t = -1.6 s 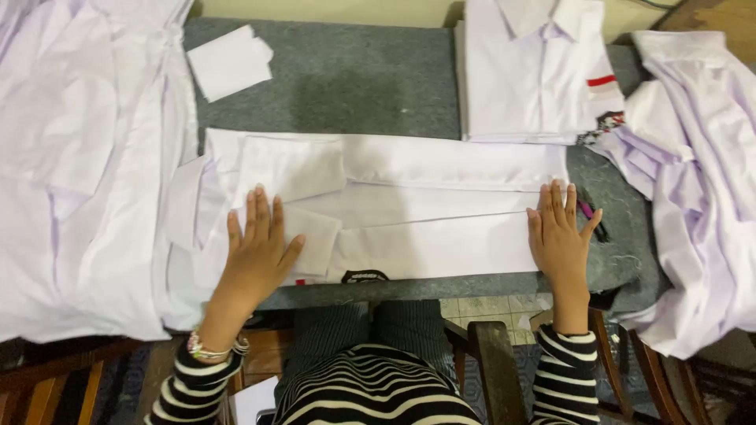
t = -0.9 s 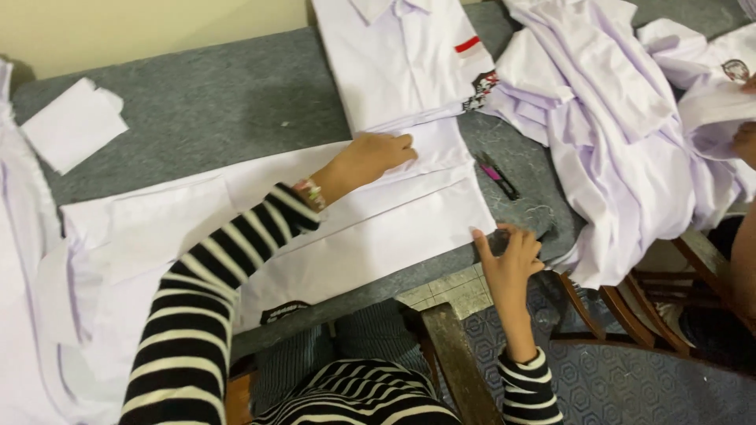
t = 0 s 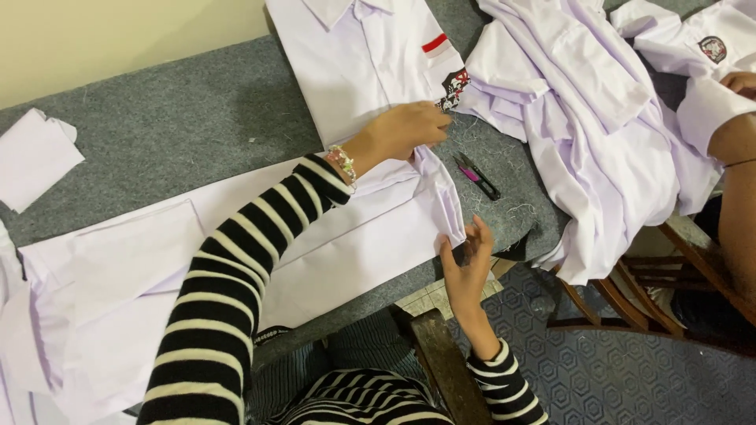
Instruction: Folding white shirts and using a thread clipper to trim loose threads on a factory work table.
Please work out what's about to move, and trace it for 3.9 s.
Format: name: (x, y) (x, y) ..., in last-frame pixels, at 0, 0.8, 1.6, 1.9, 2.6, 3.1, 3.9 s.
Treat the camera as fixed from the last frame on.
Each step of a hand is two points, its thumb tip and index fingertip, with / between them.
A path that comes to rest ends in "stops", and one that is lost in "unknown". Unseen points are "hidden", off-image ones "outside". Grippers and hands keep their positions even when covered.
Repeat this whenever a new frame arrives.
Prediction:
white collared shirt with crest: (254, 262) (213, 278) (207, 273) (204, 275) (203, 273) (190, 278) (207, 272)
left hand: (406, 148)/(429, 142) (348, 167)/(345, 171) (312, 179)/(318, 186) (298, 187)/(315, 189) (306, 194)/(303, 187) (275, 161)/(280, 164) (287, 153)/(285, 154)
right hand: (444, 238)/(478, 217) (405, 258)/(394, 243) (358, 279)/(342, 262) (359, 283)/(341, 263) (371, 276)/(345, 267) (344, 241)/(321, 238) (325, 230)/(319, 205)

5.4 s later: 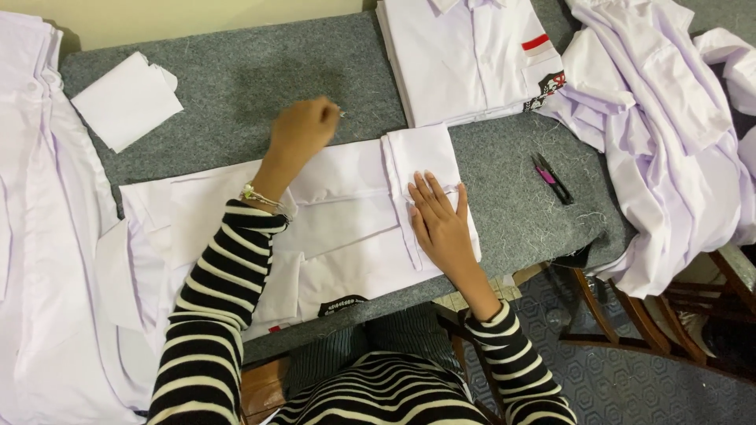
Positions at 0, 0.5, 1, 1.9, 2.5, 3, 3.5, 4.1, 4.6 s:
left hand: (340, 111)/(333, 121) (419, 188)/(431, 188) (398, 193)/(424, 197) (418, 200)/(409, 203) (424, 212)/(439, 202) (447, 199)/(441, 196) (452, 138)/(447, 140) (452, 123)/(450, 109) (447, 114)/(430, 116)
right hand: (410, 209)/(407, 185) (453, 201)/(450, 188) (454, 204)/(452, 194) (465, 198)/(464, 197) (453, 195)/(457, 195) (457, 191)/(456, 197) (460, 188)/(461, 195) (462, 191)/(462, 195) (461, 196)/(462, 193)

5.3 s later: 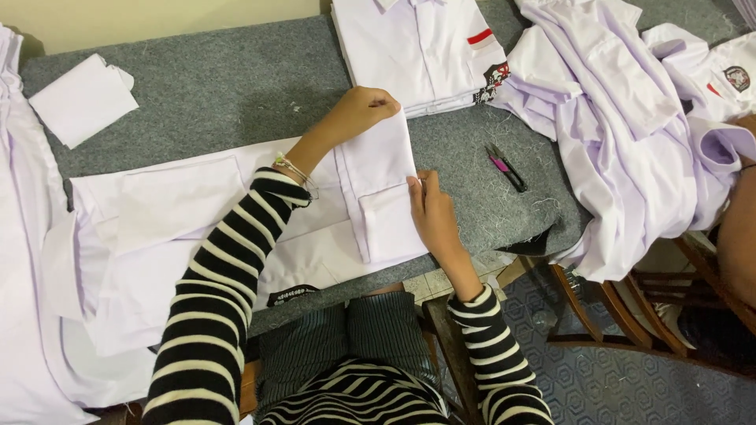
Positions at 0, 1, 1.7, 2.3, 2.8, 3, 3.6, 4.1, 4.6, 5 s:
left hand: (396, 111)/(400, 111) (397, 112)/(389, 113) (421, 230)/(437, 200) (410, 205)/(430, 182) (386, 188)/(378, 146) (387, 188)/(378, 145) (382, 183)/(381, 152) (378, 179)/(382, 151) (372, 175)/(374, 150) (289, 73)/(307, 115)
right hand: (413, 182)/(416, 184) (422, 267)/(424, 197) (431, 243)/(447, 223) (445, 259)/(430, 231) (368, 222)/(382, 185) (366, 227)/(383, 188) (359, 241)/(380, 190) (359, 272)/(346, 240) (355, 283)/(363, 279) (395, 215)/(388, 208)

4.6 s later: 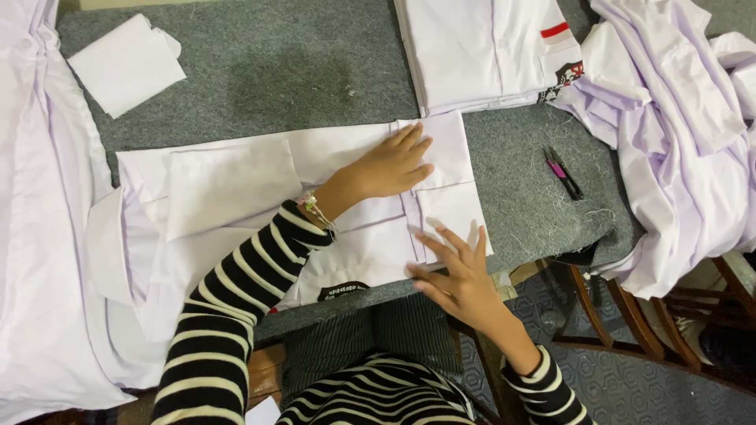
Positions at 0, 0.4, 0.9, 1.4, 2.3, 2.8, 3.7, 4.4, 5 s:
white collared shirt with crest: (295, 213) (295, 213) (295, 213) (296, 211) (299, 217) (275, 231) (251, 204) (236, 214) (241, 212)
left hand: (427, 170)/(428, 143) (365, 56)/(370, 101) (417, 135)/(406, 96) (416, 150)/(400, 106) (435, 166)/(426, 128) (341, 170)/(364, 127) (164, 214)/(176, 186) (136, 275)/(127, 241) (159, 294)/(187, 237)
right hand: (409, 284)/(413, 279) (456, 217)/(446, 208) (447, 159)/(453, 132) (457, 144)/(447, 130) (450, 172)/(452, 139) (353, 205)/(353, 150) (165, 241)/(153, 195) (170, 258)/(158, 203) (178, 255)/(175, 209)

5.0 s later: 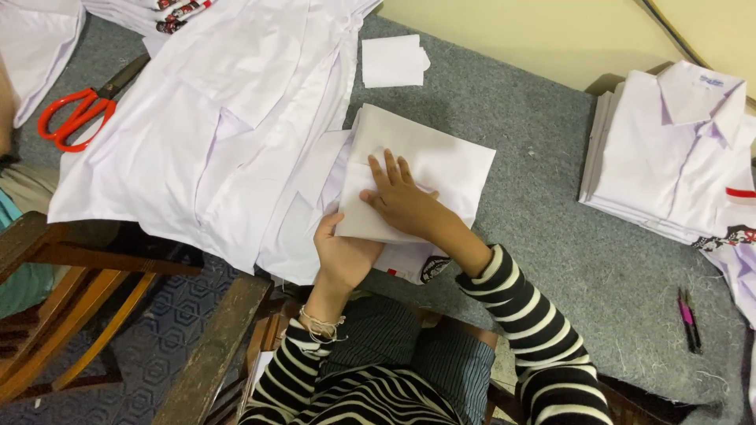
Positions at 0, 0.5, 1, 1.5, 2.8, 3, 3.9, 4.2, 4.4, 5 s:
white collared shirt with crest: (399, 191) (395, 196) (390, 195) (451, 212) (514, 252) (504, 254) (496, 249) (500, 249) stops
left hand: (340, 208)/(371, 183) (336, 225)/(348, 213) (322, 229)/(312, 225) (367, 176)/(364, 173) (499, 185)/(493, 182) (475, 186)/(468, 181) (465, 185)/(445, 178) (467, 185)/(448, 180) (463, 184)/(445, 180) (454, 192)/(438, 188)
right hand: (363, 191)/(371, 162) (362, 197)/(365, 170) (405, 141)/(424, 147) (503, 185)/(514, 207) (615, 213)/(609, 217) (579, 220)/(577, 220) (569, 228)/(589, 224) (545, 208)/(534, 193) (503, 183)/(490, 178) (477, 175)/(467, 164)

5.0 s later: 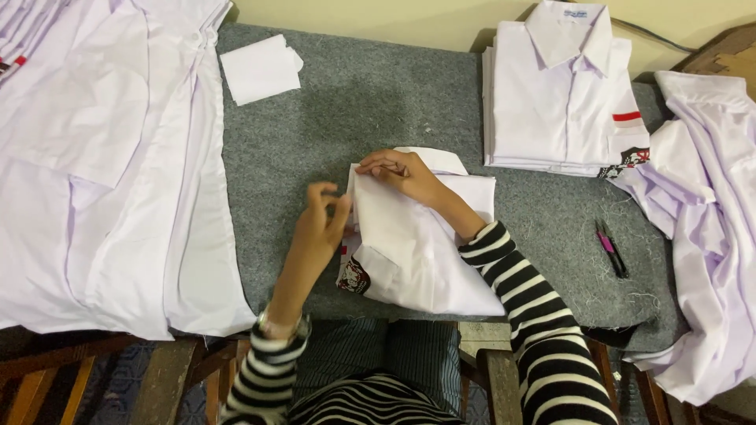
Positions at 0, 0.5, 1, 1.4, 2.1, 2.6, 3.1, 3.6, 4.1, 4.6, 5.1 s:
left hand: (348, 198)/(337, 195) (354, 275)/(349, 285) (337, 300)/(336, 317) (335, 311)/(335, 306) (332, 310)/(332, 306) (374, 239)/(379, 207) (399, 221)/(401, 184) (413, 274)/(423, 237) (413, 311)/(422, 264) (400, 327)/(416, 280) (362, 223)/(343, 200)
right hand: (372, 171)/(359, 162) (370, 172)/(357, 163) (367, 174)/(357, 167) (366, 176)/(356, 168) (371, 169)/(359, 163) (424, 221)/(405, 215) (419, 267)/(411, 240) (411, 319)/(404, 294) (415, 318)/(408, 299) (440, 321)/(437, 312) (491, 233)/(501, 221)

